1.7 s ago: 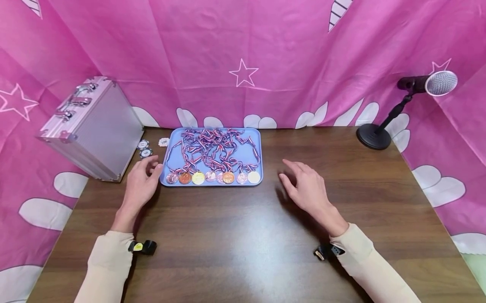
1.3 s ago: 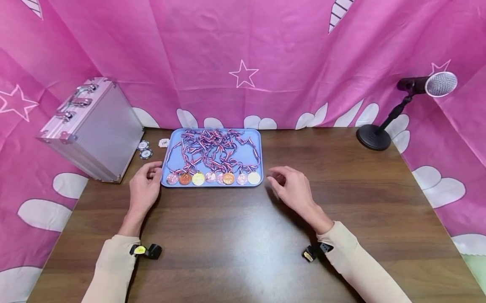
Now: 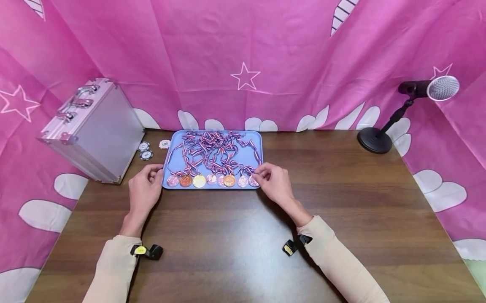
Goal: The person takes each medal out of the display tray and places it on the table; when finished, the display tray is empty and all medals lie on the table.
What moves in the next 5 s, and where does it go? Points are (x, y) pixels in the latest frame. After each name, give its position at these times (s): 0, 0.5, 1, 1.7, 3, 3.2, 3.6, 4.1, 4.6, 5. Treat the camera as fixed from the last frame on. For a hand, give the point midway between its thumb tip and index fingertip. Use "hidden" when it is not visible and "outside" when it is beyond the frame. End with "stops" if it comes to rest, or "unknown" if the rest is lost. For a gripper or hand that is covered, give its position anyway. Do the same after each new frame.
silver medal with striped ribbon: (254, 180) (256, 169) (270, 134) (287, 139) (278, 183) stops
silver medal with striped ribbon: (243, 181) (243, 181) (243, 181) (243, 181) (243, 181) (243, 181) (243, 181) (242, 181) (242, 180) (244, 157)
right hand: (246, 175) (249, 162) (265, 128) (283, 134) (269, 177) (259, 180) (240, 180) (233, 177) (233, 176) (238, 153)

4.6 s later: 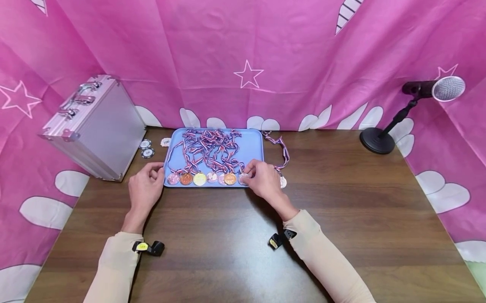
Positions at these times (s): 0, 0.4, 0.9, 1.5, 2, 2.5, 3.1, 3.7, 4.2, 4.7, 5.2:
silver medal with striped ribbon: (244, 179) (247, 156) (258, 137) (298, 108) (292, 152) (292, 181) stops
gold medal with striped ribbon: (231, 178) (231, 178) (231, 178) (231, 178) (231, 178) (231, 178) (231, 178) (231, 178) (232, 179) (234, 176) (247, 160)
right hand: (235, 175) (240, 152) (253, 131) (296, 103) (287, 147) (285, 176) (285, 177) (255, 181) (226, 175) (224, 176) (239, 156)

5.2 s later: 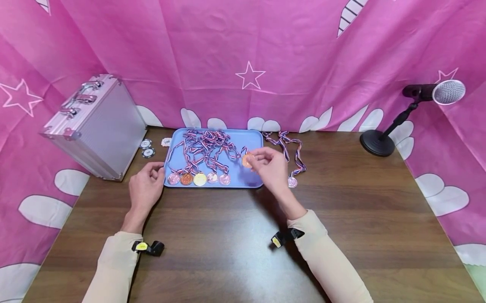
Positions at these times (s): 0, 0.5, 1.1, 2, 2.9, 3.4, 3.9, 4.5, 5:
gold medal with striped ribbon: (248, 161) (253, 147) (300, 121) (304, 179) (304, 182) stops
silver medal with striped ribbon: (225, 179) (225, 179) (225, 179) (225, 179) (225, 179) (225, 179) (225, 179) (232, 168) (252, 142)
right hand: (240, 157) (249, 143) (297, 116) (298, 174) (283, 180) (238, 182) (218, 179) (225, 164) (247, 137)

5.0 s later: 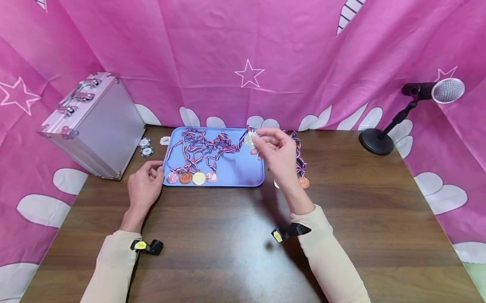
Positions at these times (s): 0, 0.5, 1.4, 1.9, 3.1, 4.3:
silver medal with striped ribbon: (251, 141) (280, 130) (317, 159) (318, 180) stops
silver medal with striped ribbon: (212, 177) (212, 177) (212, 177) (212, 177) (212, 177) (229, 178)
right hand: (246, 136) (275, 124) (310, 156) (311, 176) (255, 182) (220, 176)

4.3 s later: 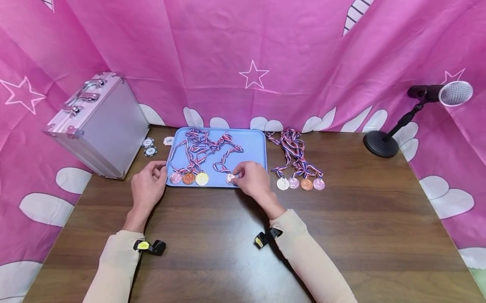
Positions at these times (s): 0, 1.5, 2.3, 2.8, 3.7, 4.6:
silver medal with striped ribbon: (232, 178) (310, 103) (331, 170) (330, 184) stops
right hand: (223, 177) (307, 98) (323, 166) (323, 180) (266, 180) (195, 176)

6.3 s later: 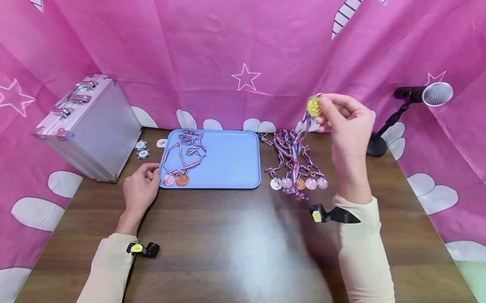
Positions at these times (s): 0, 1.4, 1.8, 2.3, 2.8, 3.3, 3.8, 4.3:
gold medal with striped ribbon: (315, 106) (331, 183) stops
gold medal with striped ribbon: (182, 179) (182, 179) (182, 179) (182, 179) (182, 179) (182, 180) (215, 180) (230, 180)
right hand: (313, 97) (325, 180) (320, 178) (264, 180) (205, 182) (179, 180) (209, 177) (223, 177)

